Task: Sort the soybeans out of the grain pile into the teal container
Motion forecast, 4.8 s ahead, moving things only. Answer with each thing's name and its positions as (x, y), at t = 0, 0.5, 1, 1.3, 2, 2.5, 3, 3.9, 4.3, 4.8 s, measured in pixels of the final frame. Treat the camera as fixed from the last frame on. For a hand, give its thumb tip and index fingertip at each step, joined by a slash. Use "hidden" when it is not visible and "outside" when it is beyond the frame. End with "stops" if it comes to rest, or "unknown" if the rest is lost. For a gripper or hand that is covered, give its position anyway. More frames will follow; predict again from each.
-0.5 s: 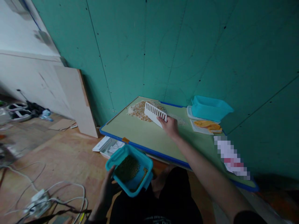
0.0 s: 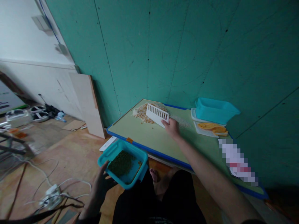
teal container with beans: (123, 164) (123, 163) (122, 164) (123, 165) (123, 166) (124, 166) (125, 166) (129, 168) (134, 169) (135, 169)
white slotted plastic scraper: (157, 115) (157, 115) (152, 114) (150, 113) (144, 113) (146, 113) (147, 117) (153, 119) (154, 122) (190, 138)
left hand: (109, 166)/(107, 160) (109, 162)/(112, 162) (108, 162)/(112, 161) (108, 162)/(112, 162) (108, 161)/(112, 161) (109, 162)/(112, 162) (109, 163)/(112, 162) (115, 163)/(118, 162) (119, 162)/(121, 161) unknown
right hand: (161, 121)/(163, 123) (161, 120)/(163, 124) (157, 118)/(158, 120) (154, 117)/(155, 118) (148, 116)/(149, 117) (151, 117)/(152, 118) (151, 120)/(153, 121) (157, 124)/(158, 125) (158, 127)/(160, 131) (193, 146)/(196, 151)

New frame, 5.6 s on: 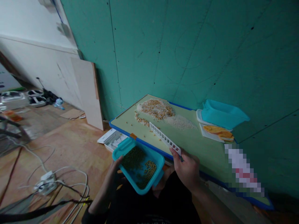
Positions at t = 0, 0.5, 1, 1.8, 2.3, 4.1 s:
teal container with beans: (139, 165) (136, 159) (127, 155) (134, 161) (138, 164) (132, 156)
white slotted plastic scraper: (165, 139) (153, 146) (144, 123) (164, 120) (158, 120) (147, 135)
left hand: (124, 155)/(125, 153) (120, 151)/(124, 149) (112, 148)/(115, 148) unknown
right hand: (173, 148)/(169, 147) (165, 151)/(157, 149) (151, 131)/(149, 131) (169, 124)/(169, 123) (164, 125)/(164, 126) (156, 139)/(153, 140)

